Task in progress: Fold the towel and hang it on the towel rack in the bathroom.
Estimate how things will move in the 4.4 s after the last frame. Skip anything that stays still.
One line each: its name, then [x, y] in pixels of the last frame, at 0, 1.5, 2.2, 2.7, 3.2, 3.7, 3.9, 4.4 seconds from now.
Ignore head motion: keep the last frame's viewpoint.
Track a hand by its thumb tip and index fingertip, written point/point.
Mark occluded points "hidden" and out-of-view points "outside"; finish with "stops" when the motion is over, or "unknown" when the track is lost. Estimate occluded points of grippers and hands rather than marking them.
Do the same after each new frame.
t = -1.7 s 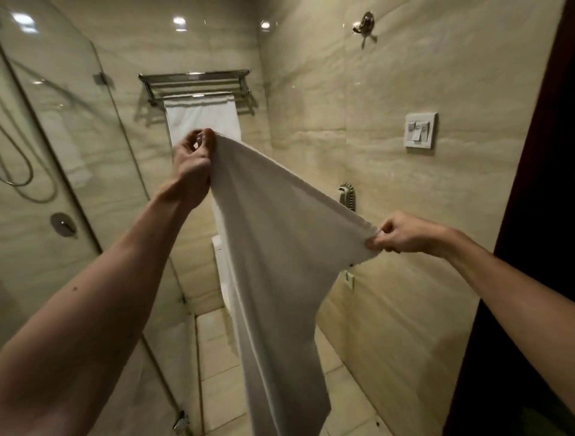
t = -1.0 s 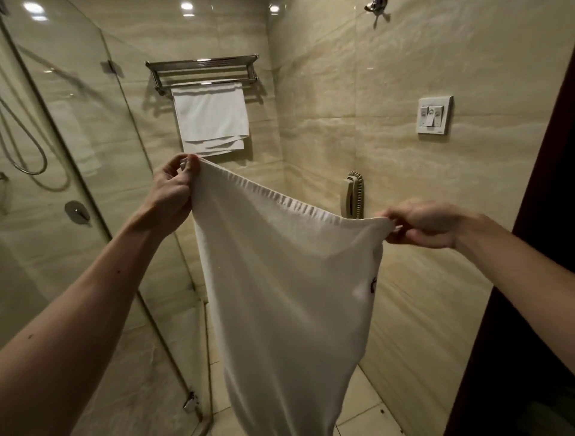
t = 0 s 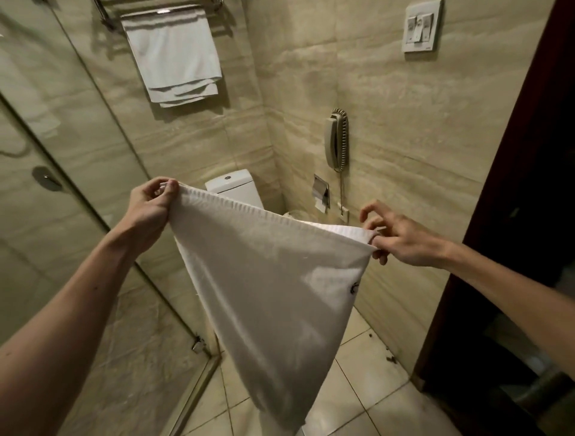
large white bath towel: [279, 297] [322, 319] [315, 323] [327, 324] [321, 349] [323, 334] [322, 336] [336, 331]
left hand: [174, 180]/[185, 186] [344, 233]/[335, 253] [289, 221]/[306, 247] [277, 301]/[320, 323] [307, 293]/[313, 297] [258, 291]/[263, 298] [249, 295]/[259, 295] [269, 342]/[289, 350]
right hand: [372, 238]/[360, 227] [334, 196]/[337, 181] [306, 292]/[297, 291] [329, 242]/[315, 257] [333, 306]/[312, 313] [388, 273]/[365, 288] [384, 270]/[361, 282] [368, 249]/[348, 259]

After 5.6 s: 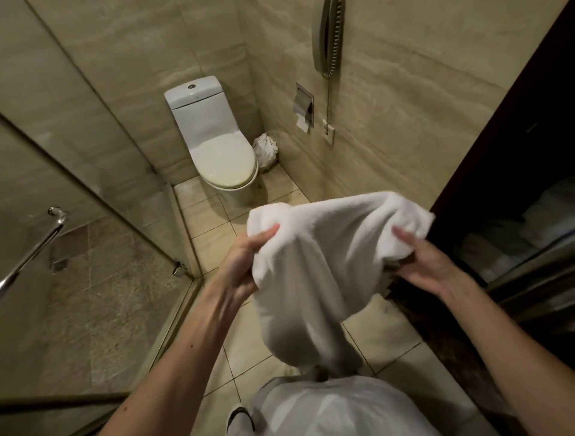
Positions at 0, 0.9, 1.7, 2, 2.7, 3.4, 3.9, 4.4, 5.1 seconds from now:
large white bath towel: [323, 265] [321, 272] [290, 273] [276, 254] [275, 241] [279, 228] [226, 184] [175, 97] [162, 14]
left hand: [288, 232]/[297, 228] [233, 226]/[241, 220] [203, 198]/[202, 190] [178, 193]/[172, 196] [171, 216]/[174, 202] [185, 182]/[172, 186] [126, 117]/[98, 135] [81, 39]/[71, 57] outside
right hand: [386, 228]/[372, 227] [398, 218]/[392, 221] [374, 207]/[371, 228] [359, 158]/[353, 181] [327, 175]/[326, 163] [338, 144]/[348, 141] [284, 78]/[298, 70] [220, 14]/[234, 12] outside

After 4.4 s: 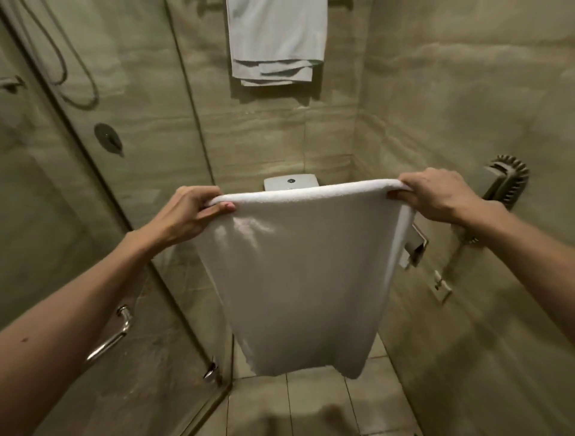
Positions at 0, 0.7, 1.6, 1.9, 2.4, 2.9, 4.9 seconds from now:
large white bath towel: [305, 274] [305, 155] [288, 73] [288, 42] [295, 21] [293, 19] [284, 32]
left hand: [234, 203]/[215, 214] [252, 90]/[243, 98] [236, 7]/[236, 7] outside outside outside outside
right hand: [387, 191]/[401, 187] [353, 72]/[366, 73] [326, 5]/[327, 7] outside outside outside outside

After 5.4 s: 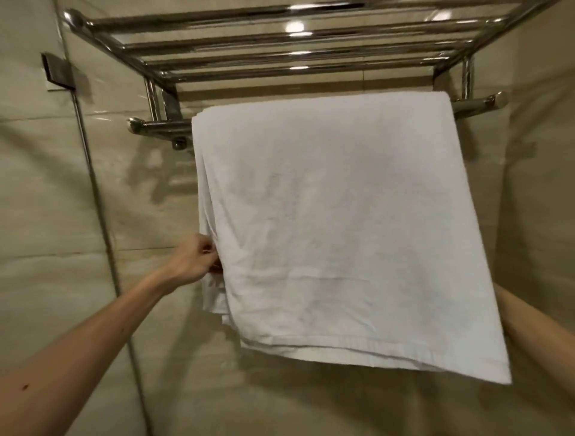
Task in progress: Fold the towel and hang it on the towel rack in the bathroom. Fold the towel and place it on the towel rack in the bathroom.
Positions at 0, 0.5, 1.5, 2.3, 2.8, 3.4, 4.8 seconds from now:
large white bath towel: [346, 234] [335, 212] [323, 204] stops
left hand: [221, 254]/[226, 262] [197, 152]/[206, 172] [240, 149]/[215, 173] unknown

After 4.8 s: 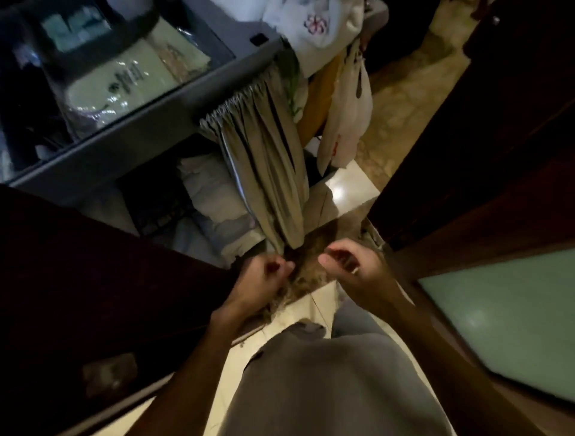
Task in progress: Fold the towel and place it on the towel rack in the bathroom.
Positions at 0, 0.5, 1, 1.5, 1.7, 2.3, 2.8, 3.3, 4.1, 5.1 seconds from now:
small white towel with red logo: [319, 31] [319, 31] [317, 26] outside outside [297, 80] outside outside outside outside
left hand: [293, 264]/[287, 275] [271, 5]/[272, 15] [289, 4]/[268, 18] outside outside outside outside outside outside outside
right hand: [319, 259]/[321, 255] [312, 23]/[313, 32] outside outside outside outside [303, 381]/[285, 398] outside outside outside

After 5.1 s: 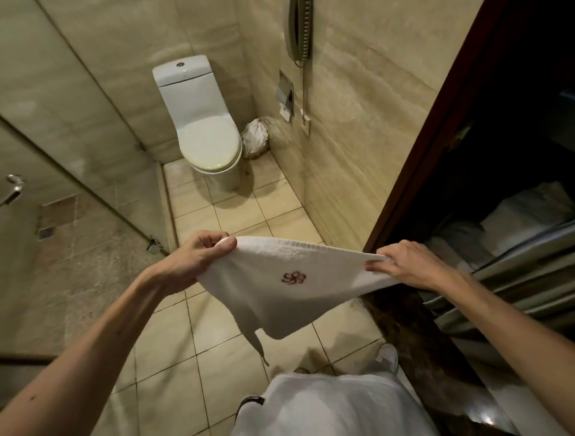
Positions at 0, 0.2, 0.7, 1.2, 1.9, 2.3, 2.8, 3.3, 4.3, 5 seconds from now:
small white towel with red logo: [287, 288] [296, 290] [320, 295] [311, 295] [316, 280] [320, 271] [298, 292] [300, 287] [306, 284] [323, 289]
left hand: [241, 243]/[227, 261] [226, 255]/[225, 265] [235, 269]/[238, 276] [239, 270]/[249, 280] [302, 277]/[309, 282] [316, 291]/[307, 274] [288, 260]/[291, 258] [250, 240]/[256, 250] [252, 201]/[256, 214] [272, 279]/[317, 288]
right hand: [363, 264]/[383, 272] [370, 254]/[393, 264] [387, 256]/[386, 285] [368, 265]/[359, 288] [316, 265]/[308, 286] [321, 260]/[306, 274] [342, 288]/[347, 280] [331, 277]/[344, 278] [327, 265]/[307, 272] [360, 230]/[333, 240]

